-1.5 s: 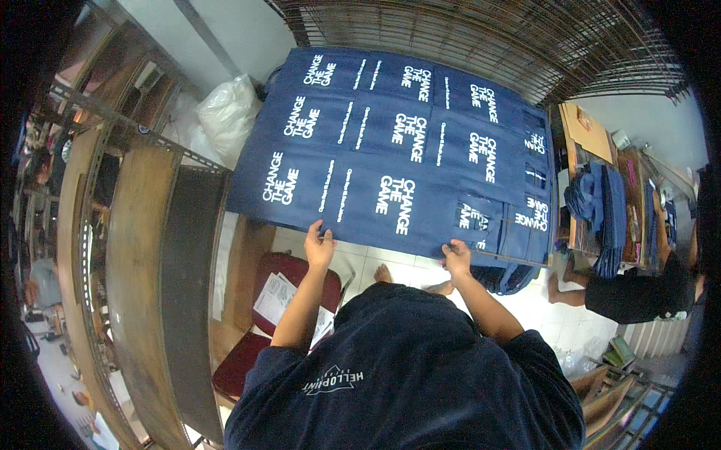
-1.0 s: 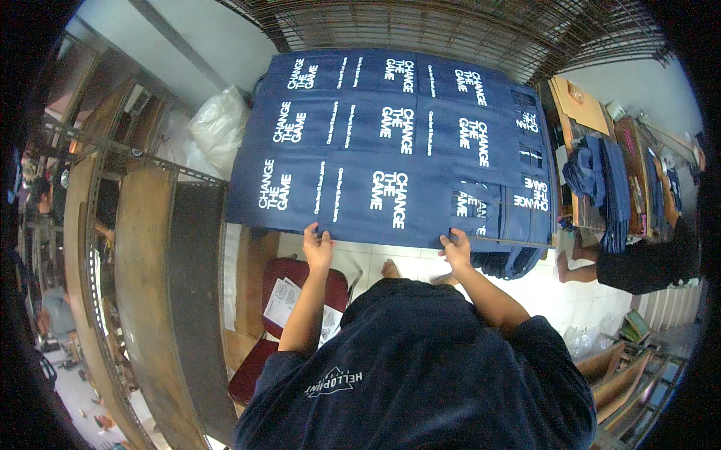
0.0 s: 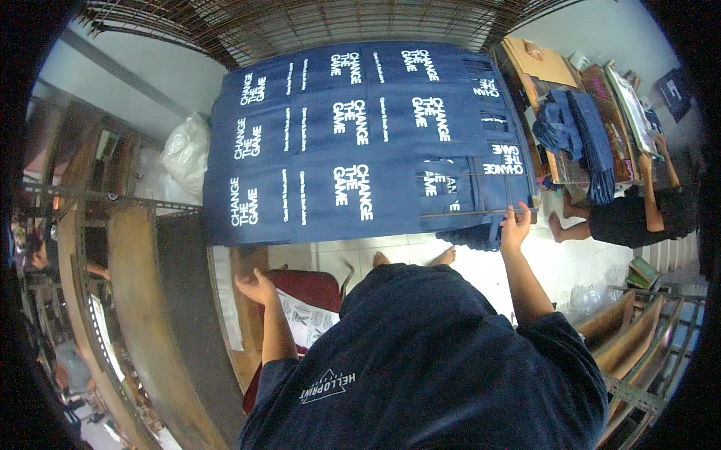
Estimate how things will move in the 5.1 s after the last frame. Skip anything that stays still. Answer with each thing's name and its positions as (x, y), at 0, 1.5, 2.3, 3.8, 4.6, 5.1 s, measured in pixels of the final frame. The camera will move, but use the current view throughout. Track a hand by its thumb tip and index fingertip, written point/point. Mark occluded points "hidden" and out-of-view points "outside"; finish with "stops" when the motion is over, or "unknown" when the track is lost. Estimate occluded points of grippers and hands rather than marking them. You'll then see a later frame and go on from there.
navy tote bag with white print: hidden hidden hidden (565, 177) (446, 190) (443, 185)
left hand: (254, 270)/(235, 273) (392, 287)/(387, 277) (405, 274)/(393, 269) (447, 207)/(497, 189) (383, 216)/(376, 207) (380, 216)/(378, 209)
right hand: (510, 206)/(518, 202) (538, 247)/(540, 243) (564, 206)/(564, 203) (615, 180)/(605, 148) (492, 214)/(496, 207) (490, 209)/(497, 203)

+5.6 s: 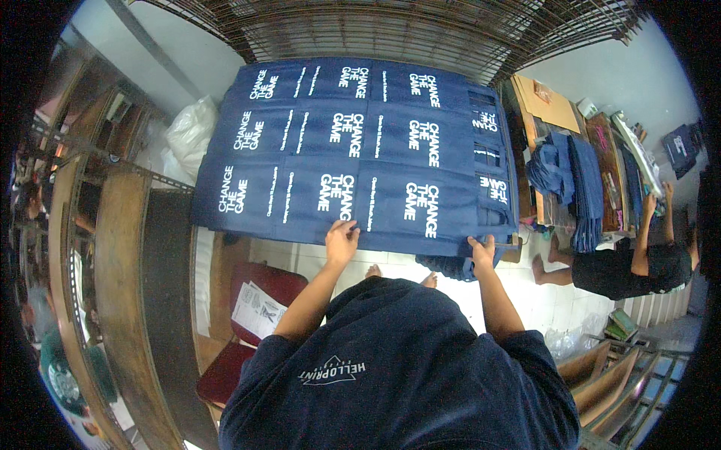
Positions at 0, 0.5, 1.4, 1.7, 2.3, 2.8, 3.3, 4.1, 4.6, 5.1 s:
navy tote bag with white print: hidden hidden hidden hidden hidden (640, 189) (640, 189) (543, 187) (492, 141) (471, 119)
left hand: (357, 230)/(354, 222) (357, 230)/(353, 222) (347, 289)/(344, 282) (341, 295)/(336, 288) (383, 294)/(374, 286) (383, 292)/(376, 286) (426, 284)/(417, 276) (597, 198)/(599, 184) (529, 159)/(527, 135) (471, 139)/(456, 118)
right hand: (469, 237)/(486, 233) (469, 237)/(491, 233) (495, 290)/(503, 285) (502, 269)/(507, 263) (527, 268)/(528, 267) (591, 233)/(578, 229) (584, 206)/(576, 200) (575, 253)/(556, 241) (535, 194)/(533, 185) (517, 165)/(519, 153)

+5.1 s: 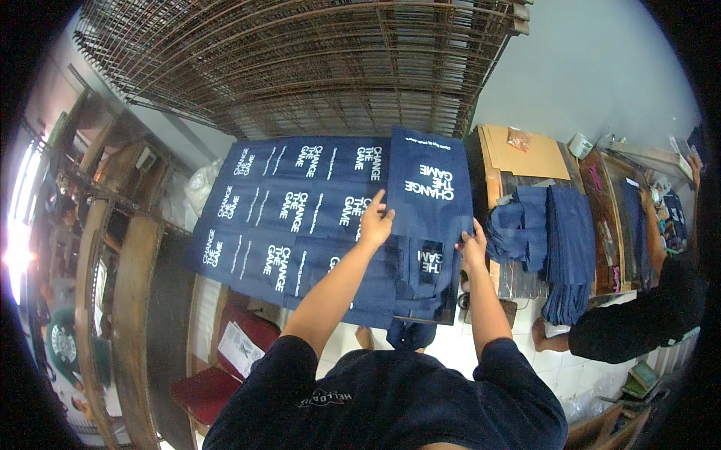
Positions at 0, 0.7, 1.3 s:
left hand: (394, 213)/(380, 192) (316, 343)/(308, 335) (317, 353)/(309, 346)
right hand: (463, 233)/(469, 219) (457, 223)/(464, 209) (457, 219)/(463, 208)

